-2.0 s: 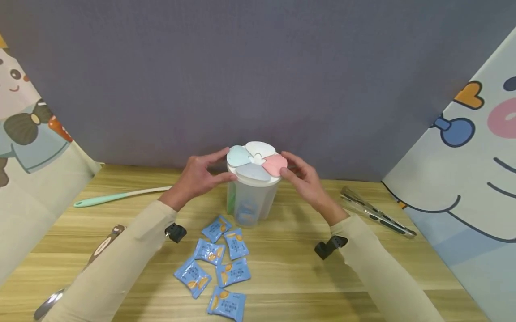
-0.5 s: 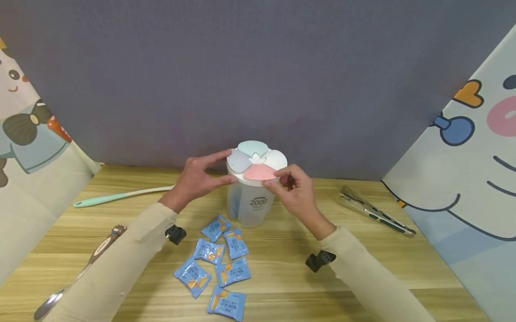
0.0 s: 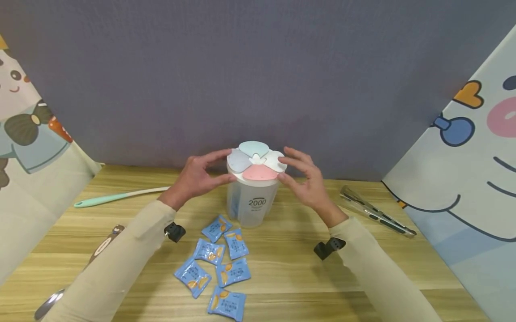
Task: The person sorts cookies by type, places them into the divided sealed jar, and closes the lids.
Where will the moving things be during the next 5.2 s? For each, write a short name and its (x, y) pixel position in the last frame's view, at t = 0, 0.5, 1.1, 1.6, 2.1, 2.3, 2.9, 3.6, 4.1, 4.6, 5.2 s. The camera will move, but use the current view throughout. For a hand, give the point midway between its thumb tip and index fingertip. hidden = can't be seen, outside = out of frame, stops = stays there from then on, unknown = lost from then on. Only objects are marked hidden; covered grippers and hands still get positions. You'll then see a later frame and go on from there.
right hand: (281, 169) (279, 176) (275, 178) (276, 178) (277, 172) (279, 167) (279, 160) stops

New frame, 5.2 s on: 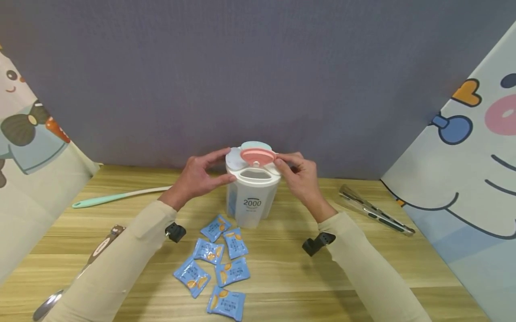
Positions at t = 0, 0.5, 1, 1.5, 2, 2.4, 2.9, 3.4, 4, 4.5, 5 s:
right hand: (278, 159) (278, 160) (277, 159) (278, 158) (279, 160) (278, 161) (290, 163) (269, 204) (247, 248) (246, 261) (244, 264)

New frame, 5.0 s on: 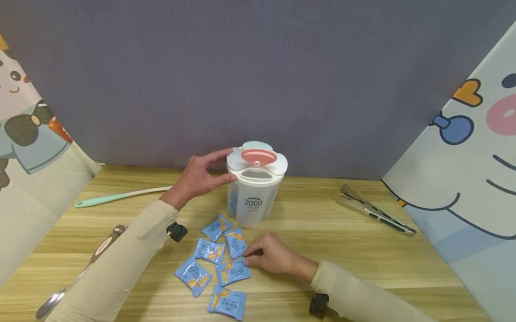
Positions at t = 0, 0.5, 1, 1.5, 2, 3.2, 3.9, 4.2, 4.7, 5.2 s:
blue cookie packet: (234, 271) (234, 271) (235, 271) (241, 261) (260, 236) (277, 164) (272, 166) (267, 166) (262, 169) hidden
right hand: (245, 263) (246, 265) (248, 266) (254, 258) (274, 229) (296, 157) (285, 156) (281, 156) (276, 158) (276, 157)

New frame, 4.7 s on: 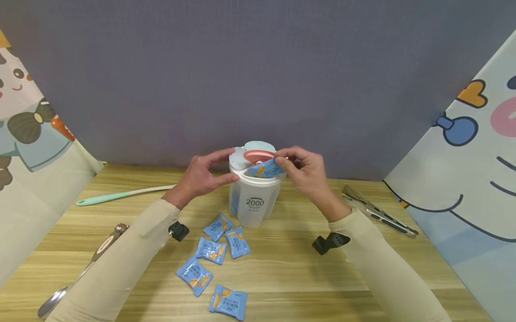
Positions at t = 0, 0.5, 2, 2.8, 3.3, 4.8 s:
right hand: (279, 159) (279, 158) (240, 272) (244, 299) (245, 279) (281, 164)

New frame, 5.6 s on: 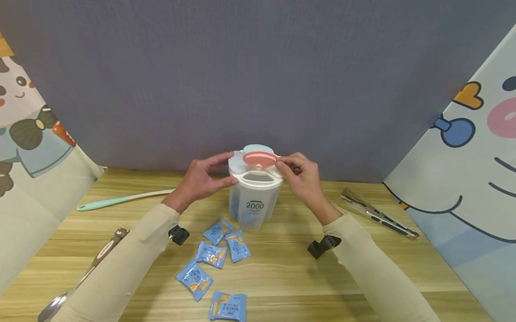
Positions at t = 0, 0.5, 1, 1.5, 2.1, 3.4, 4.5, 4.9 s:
left hand: (236, 169) (236, 169) (237, 169) (236, 169) (237, 161) (243, 158) stops
right hand: (279, 163) (280, 164) (280, 163) (280, 164) (280, 164) (282, 186) (240, 308) (248, 306)

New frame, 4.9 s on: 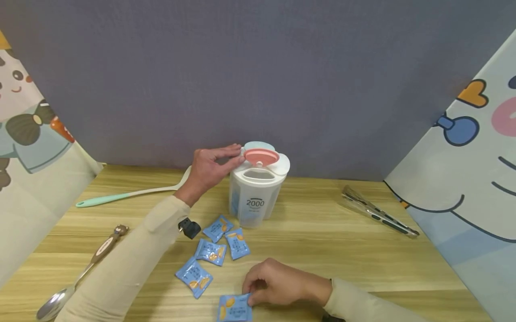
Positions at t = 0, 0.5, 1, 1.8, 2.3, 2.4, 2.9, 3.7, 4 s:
blue cookie packet: (235, 308) (252, 289) (279, 219) (283, 167) (275, 169) (273, 168) (267, 170) (265, 171) hidden
right hand: (247, 305) (265, 281) (294, 214) (300, 160) (287, 158) (284, 158) (279, 159) (274, 159) (274, 161)

